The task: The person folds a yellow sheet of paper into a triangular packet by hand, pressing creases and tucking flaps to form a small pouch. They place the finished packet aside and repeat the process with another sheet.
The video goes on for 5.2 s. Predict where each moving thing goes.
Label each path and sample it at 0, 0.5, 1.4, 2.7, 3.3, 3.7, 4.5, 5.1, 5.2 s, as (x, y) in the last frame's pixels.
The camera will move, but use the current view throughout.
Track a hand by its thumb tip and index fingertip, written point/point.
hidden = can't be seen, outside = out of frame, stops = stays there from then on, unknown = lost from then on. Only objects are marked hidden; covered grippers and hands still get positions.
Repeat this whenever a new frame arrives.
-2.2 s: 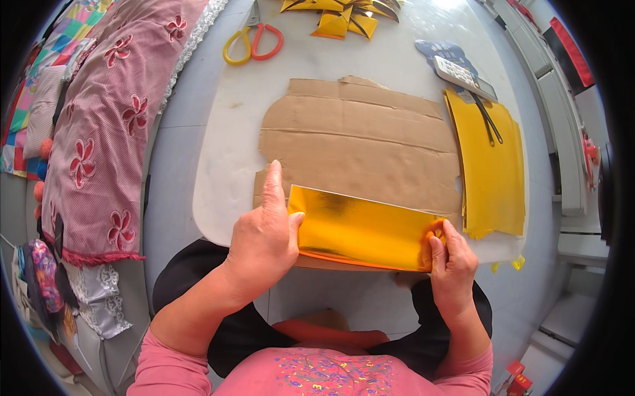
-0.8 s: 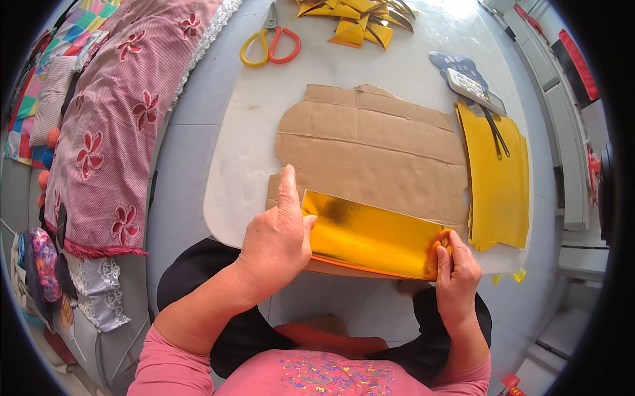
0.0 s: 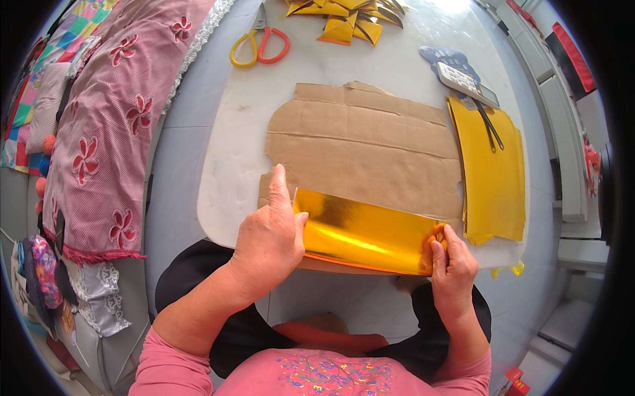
left hand: (297, 219)/(274, 171) (297, 212)/(292, 171) (372, 264)/(360, 218) (390, 282)/(405, 223) (387, 278)/(385, 228) (385, 293)/(386, 231) (378, 292)/(383, 232) (353, 304)/(371, 232) (350, 303)/(370, 232)
right hand: (438, 244)/(447, 224) (435, 242)/(442, 226) (433, 240)/(439, 229) (435, 244)/(445, 219) (389, 263)/(401, 220) (391, 267)/(394, 227) (391, 265)/(393, 232) (373, 281)/(387, 237) (372, 282)/(387, 238)

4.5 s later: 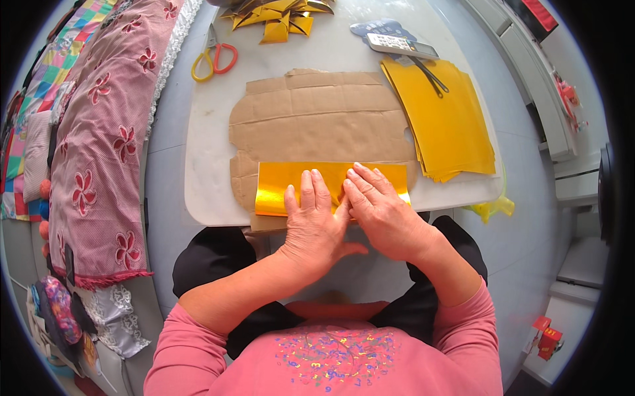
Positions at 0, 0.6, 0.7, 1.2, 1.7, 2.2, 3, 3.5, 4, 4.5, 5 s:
left hand: (358, 247)/(346, 188) (338, 264)/(335, 190) (336, 264)/(335, 190) (330, 262)/(330, 188) (313, 261)/(314, 187) (290, 262)/(276, 183) (349, 264)/(346, 179) (342, 258)/(338, 180) (339, 251)/(338, 179) (341, 253)/(337, 175) (337, 241)/(336, 166)
right hand: (359, 215)/(351, 183) (346, 233)/(347, 189) (347, 235)/(347, 190) (348, 236)/(347, 189) (352, 234)/(348, 189) unknown

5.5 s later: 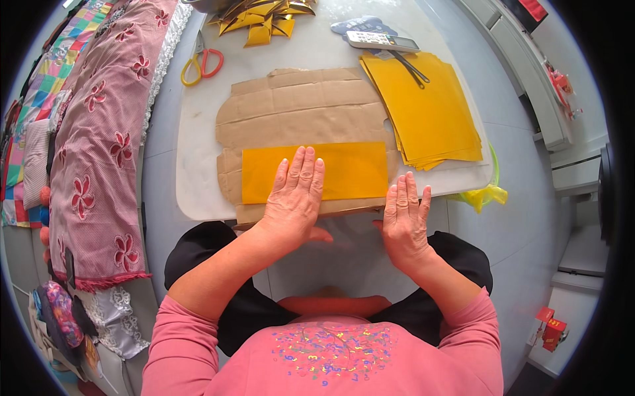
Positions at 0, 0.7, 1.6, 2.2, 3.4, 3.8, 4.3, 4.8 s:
folded gold foil paper sheet: (315, 173) (307, 175) (300, 165) (294, 156) stops
left hand: (327, 237)/(318, 161) (299, 195)/(315, 168) (313, 215)/(315, 202) (311, 191)/(307, 192) (311, 184)/(304, 185) stops
right hand: (380, 220)/(392, 187) (350, 221)/(339, 200) (359, 211)/(352, 195) (358, 191)/(364, 189) (316, 242)/(317, 195) (317, 237)/(318, 193) (320, 228)/(319, 192) (323, 224)/(320, 192)

